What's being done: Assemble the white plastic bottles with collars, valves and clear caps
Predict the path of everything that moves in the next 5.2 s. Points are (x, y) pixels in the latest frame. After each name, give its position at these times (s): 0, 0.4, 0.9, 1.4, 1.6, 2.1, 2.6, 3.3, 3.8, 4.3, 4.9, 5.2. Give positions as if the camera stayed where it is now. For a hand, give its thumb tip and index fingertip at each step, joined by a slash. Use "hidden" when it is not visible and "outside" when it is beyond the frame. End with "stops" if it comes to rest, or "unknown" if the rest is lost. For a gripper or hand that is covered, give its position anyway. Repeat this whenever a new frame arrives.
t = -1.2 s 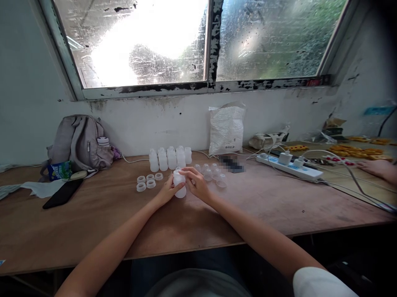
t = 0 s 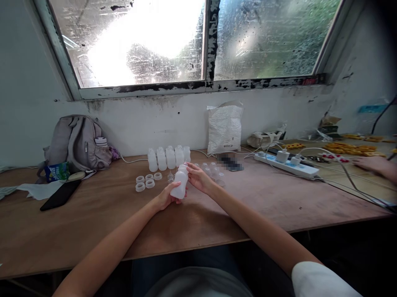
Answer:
white plastic bottle: (179, 186) (181, 187) (179, 185) (179, 187) (178, 187) (182, 182) (179, 183) (179, 183) (184, 194) (185, 196) (180, 187) (172, 181)
white collar with clear valve: (183, 169) (184, 170) (182, 168) (182, 168) (182, 169) (186, 170) (182, 169) (183, 170) (186, 175) (188, 176) (180, 171) (171, 164)
left hand: (180, 181)/(188, 189) (186, 187)/(188, 185) (186, 187)/(184, 183) (183, 186)/(185, 185) (180, 184)/(186, 187) (187, 190)/(184, 182) (186, 188)/(182, 180) (185, 189)/(183, 180) (190, 196)/(192, 191) (191, 198)/(195, 194) (186, 192)/(186, 188) (174, 182)/(180, 181)
right hand: (188, 168)/(185, 164) (186, 171)/(180, 169) (185, 174)/(183, 167) (187, 170)/(181, 167) (187, 171)/(181, 169) (183, 171)/(183, 170) (182, 175)/(180, 171) (182, 176)/(180, 172) (184, 174)/(178, 176) (182, 175)/(178, 179) (173, 170)/(172, 168) (161, 163)/(157, 161)

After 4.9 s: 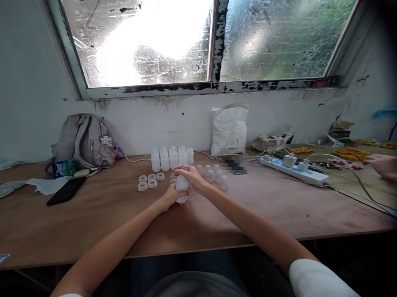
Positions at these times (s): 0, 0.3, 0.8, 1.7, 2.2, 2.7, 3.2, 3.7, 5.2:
white plastic bottle: (182, 189) (174, 182) (167, 177) (165, 175) (177, 183) (177, 183) stops
white collar with clear valve: (183, 172) (174, 165) (170, 164) (165, 162) (179, 169) (178, 172) (176, 174) (177, 175) hidden
left hand: (188, 194)/(188, 190) (177, 183)/(182, 182) (174, 180)/(173, 178) (173, 182)/(170, 177) (183, 186)/(181, 179) (184, 190)/(181, 181) (183, 193)/(180, 183) stops
right hand: (175, 171)/(174, 169) (164, 164)/(160, 161) unknown

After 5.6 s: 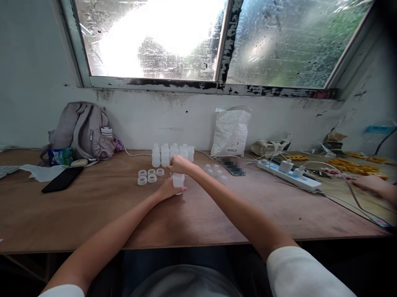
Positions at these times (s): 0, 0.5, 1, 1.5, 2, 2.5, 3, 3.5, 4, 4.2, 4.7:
white plastic bottle: (179, 182) (181, 184) (183, 180) (183, 180) (182, 182) (177, 174) (181, 176) (142, 151) (149, 154) stops
white collar with clear valve: hidden (190, 182) (194, 176) (195, 175) (195, 177) (189, 172) (189, 168) (138, 144) (147, 147) stops
clear plastic cap: hidden (194, 181) (199, 176) (200, 176) (200, 176) (194, 172) (193, 164) (137, 142) (146, 144) stops
left hand: (185, 189)/(182, 181) (186, 189)/(183, 177) (188, 186)/(186, 180) (188, 187)/(188, 177) (183, 181)/(182, 182) (176, 172)/(175, 178) (182, 187)/(182, 175) (150, 157)/(143, 155) (147, 153)/(142, 148) (142, 135)/(140, 136) (157, 146)/(157, 145)
right hand: (168, 168)/(172, 171) (187, 169)/(186, 175) (191, 168)/(190, 177) (193, 170)/(193, 181) (194, 170)/(192, 178) (188, 181)/(185, 175) (188, 172)/(192, 160) (195, 174)/(195, 170) (194, 176)/(193, 174) stops

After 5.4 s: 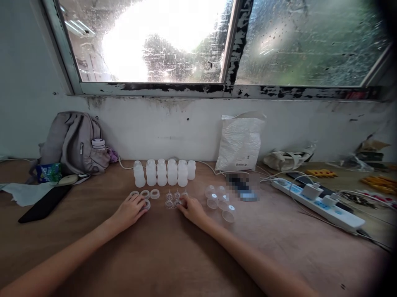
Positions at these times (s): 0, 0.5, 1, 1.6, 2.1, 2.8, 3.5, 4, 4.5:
white collar ring: (146, 205) (177, 202) (177, 203) (177, 203) (177, 199) (179, 201) (180, 206) stops
left hand: (147, 209)/(146, 207) (179, 206)/(177, 195) (180, 207)/(180, 197) (180, 208)/(181, 198) (179, 204)/(176, 192) (178, 202)/(177, 196) (179, 203)/(181, 204) stops

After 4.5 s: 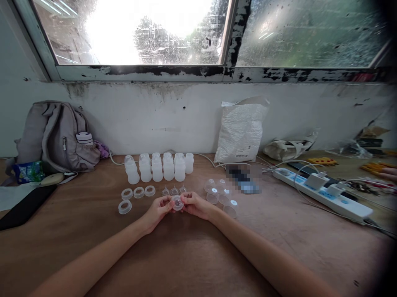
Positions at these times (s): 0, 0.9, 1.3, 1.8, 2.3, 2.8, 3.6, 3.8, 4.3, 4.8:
clear nipple valve: (177, 202) (177, 200) (177, 201) (178, 206) (180, 210) (177, 208) (180, 201) (179, 200) (178, 200) (180, 197)
white plastic bottle: (144, 161) (144, 161) (144, 161) (144, 161) (144, 161) (144, 161) (144, 161) (144, 161) (144, 160) (147, 135)
left hand: (176, 202)/(180, 204) (175, 199)/(179, 201) (175, 198)/(178, 201) (175, 201)/(178, 202) (175, 204)/(177, 203) (174, 203)/(178, 202) (172, 185)/(172, 189) (154, 144)/(153, 145) (145, 155)/(144, 155) (141, 126)/(141, 126)

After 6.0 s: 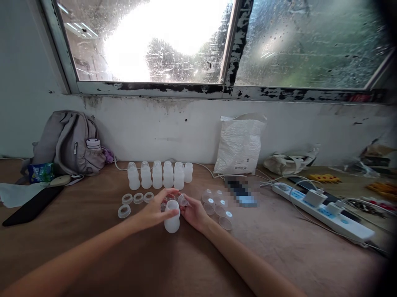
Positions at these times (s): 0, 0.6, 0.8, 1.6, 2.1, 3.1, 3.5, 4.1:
white collar ring: (182, 200) (180, 194) (178, 195) (176, 201) (176, 203) (175, 205) (175, 203) (174, 207)
white plastic bottle: (172, 217) (172, 217) (168, 219) (168, 223) (167, 226) (162, 228) (165, 225) (164, 231)
left hand: (178, 211)/(180, 193) (179, 225)/(174, 208) (173, 218)/(173, 206) (174, 219)/(177, 213) (172, 221)/(178, 216) (163, 215)/(178, 219) (166, 216)/(177, 216) (166, 226)/(178, 223)
right hand: (185, 194)/(180, 194) (180, 197)/(183, 191) (180, 195)/(182, 191) (179, 200)/(173, 196) (182, 205)/(174, 197) (184, 208)/(174, 198) (179, 205)/(176, 200) (181, 212)/(173, 201)

